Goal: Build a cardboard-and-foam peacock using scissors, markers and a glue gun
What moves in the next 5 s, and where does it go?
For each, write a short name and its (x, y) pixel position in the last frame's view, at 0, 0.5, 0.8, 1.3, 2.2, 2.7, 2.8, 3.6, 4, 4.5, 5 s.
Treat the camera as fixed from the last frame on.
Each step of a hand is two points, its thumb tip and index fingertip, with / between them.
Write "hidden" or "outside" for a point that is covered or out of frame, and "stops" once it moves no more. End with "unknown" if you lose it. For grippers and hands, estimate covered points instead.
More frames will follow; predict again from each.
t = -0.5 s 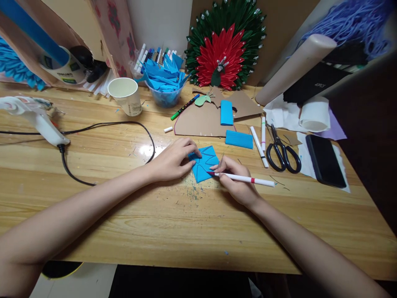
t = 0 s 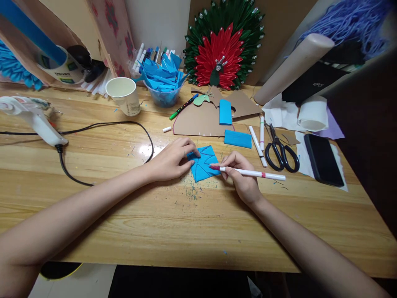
white marker with red band: (248, 173) (228, 177) (234, 178) (232, 176) (229, 183) (236, 175) (231, 176) (242, 177) (251, 175) (230, 165) (248, 162)
blue square with drawn lines: (203, 163) (203, 163) (203, 163) (203, 163) (203, 163) (203, 163) (203, 163) (203, 163) (203, 163) (204, 163) (214, 166)
left hand: (193, 162)/(200, 158) (194, 162)/(200, 159) (194, 162)/(201, 158) (194, 161)/(201, 158) (194, 162)/(201, 158) (194, 162)/(201, 158) (194, 162)/(201, 158) (194, 162)/(201, 158) (194, 161)/(201, 157) (194, 158)/(197, 149) (201, 166)/(194, 169)
right hand: (222, 167)/(223, 169) (209, 173)/(207, 171) (212, 172)/(212, 173) (211, 172)/(209, 171) (209, 180)/(208, 180) (214, 170)/(213, 170) (211, 171)/(210, 170) (218, 172)/(221, 177) (225, 167)/(227, 172) (212, 167)/(218, 154) (225, 156)/(237, 154)

